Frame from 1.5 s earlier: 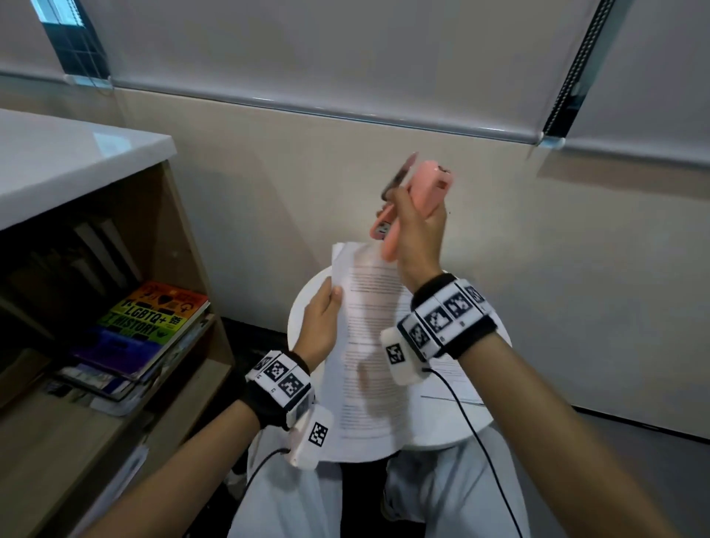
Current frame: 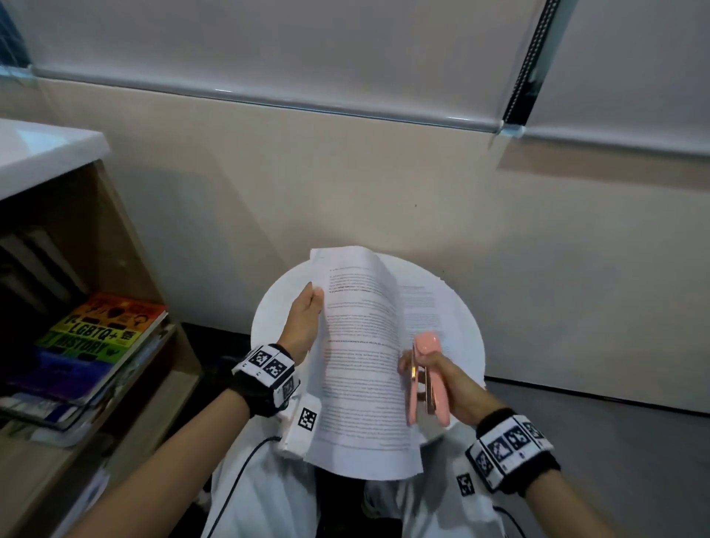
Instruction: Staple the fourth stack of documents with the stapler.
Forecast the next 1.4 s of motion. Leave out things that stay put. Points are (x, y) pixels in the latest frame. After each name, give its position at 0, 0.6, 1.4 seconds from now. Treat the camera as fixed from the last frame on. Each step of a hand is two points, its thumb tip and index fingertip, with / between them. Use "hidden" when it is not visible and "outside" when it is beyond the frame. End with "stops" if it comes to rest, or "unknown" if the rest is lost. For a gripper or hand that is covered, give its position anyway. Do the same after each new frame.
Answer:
pink stapler: (429, 378) (452, 332) (419, 338)
stack of printed documents: (361, 361) (405, 338) (346, 341)
left hand: (319, 285)/(337, 288) (384, 339)/(351, 318) (328, 341)/(286, 321)
right hand: (413, 359)/(401, 366) (432, 317)/(447, 336) (405, 325)/(424, 333)

